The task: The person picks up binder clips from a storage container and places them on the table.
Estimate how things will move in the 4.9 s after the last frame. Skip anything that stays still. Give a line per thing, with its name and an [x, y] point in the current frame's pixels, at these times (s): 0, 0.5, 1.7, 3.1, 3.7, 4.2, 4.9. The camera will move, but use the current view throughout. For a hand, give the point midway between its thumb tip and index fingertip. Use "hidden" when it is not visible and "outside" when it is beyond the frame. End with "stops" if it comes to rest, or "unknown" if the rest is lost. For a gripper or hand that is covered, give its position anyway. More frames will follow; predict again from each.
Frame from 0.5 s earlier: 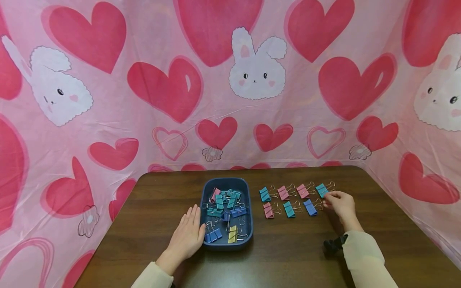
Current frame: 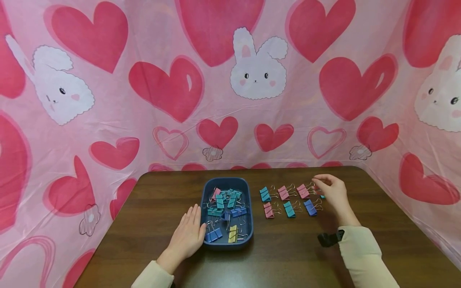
teal binder clip: [232, 202] [232, 202] [232, 202] [231, 202] [232, 197] [245, 185] [271, 172]
right hand: [315, 180] [286, 177] [239, 194] [229, 207] [235, 194] [251, 180] [281, 164]

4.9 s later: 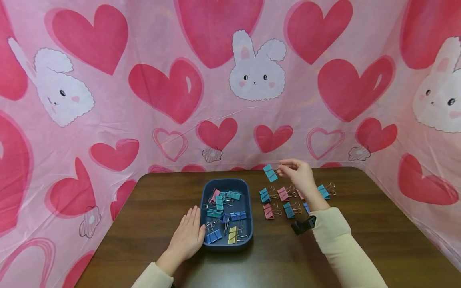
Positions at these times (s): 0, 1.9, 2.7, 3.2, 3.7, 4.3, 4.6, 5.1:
teal binder clip: [270, 173] [329, 194] [328, 205] stops
right hand: [280, 165] [341, 188] [339, 200] [343, 192] [330, 173] [290, 162] [269, 167] [243, 175]

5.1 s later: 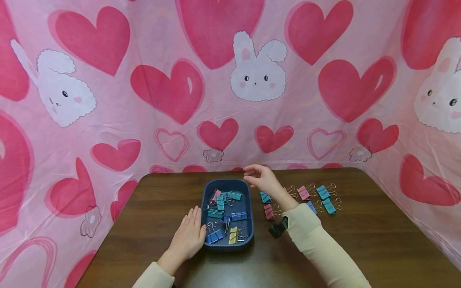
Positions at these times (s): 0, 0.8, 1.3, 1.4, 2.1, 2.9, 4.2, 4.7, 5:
teal binder clip: [220, 205] [220, 205] hidden hidden hidden [217, 203] [244, 201] [262, 209] [266, 215]
right hand: [244, 175] [216, 191] [209, 201] [209, 201] [210, 205] [215, 200] [249, 190] [267, 198] [273, 204]

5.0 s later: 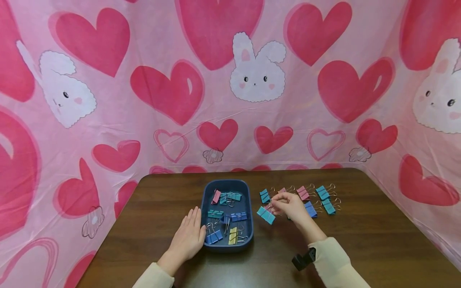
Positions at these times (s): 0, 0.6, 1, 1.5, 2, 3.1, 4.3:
teal binder clip: [266, 215] [272, 227] [274, 230] stops
right hand: [272, 204] [279, 217] [280, 220] [280, 220] [283, 212] [253, 183] [217, 183]

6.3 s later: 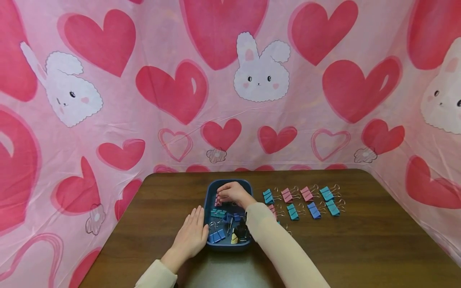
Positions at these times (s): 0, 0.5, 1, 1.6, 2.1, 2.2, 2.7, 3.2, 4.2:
pink binder clip: [218, 201] [221, 203] [226, 197] [234, 195] [242, 195] [243, 195] [256, 199] [277, 207] [298, 231]
right hand: [217, 194] [220, 195] [225, 193] [238, 186] [250, 188] [251, 188] [267, 192] [289, 202] [309, 226]

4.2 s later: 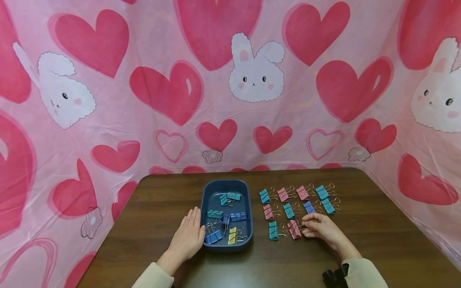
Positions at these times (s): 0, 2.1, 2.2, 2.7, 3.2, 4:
right hand: [305, 224] [260, 186] [255, 186] [230, 197] [214, 210] [207, 227]

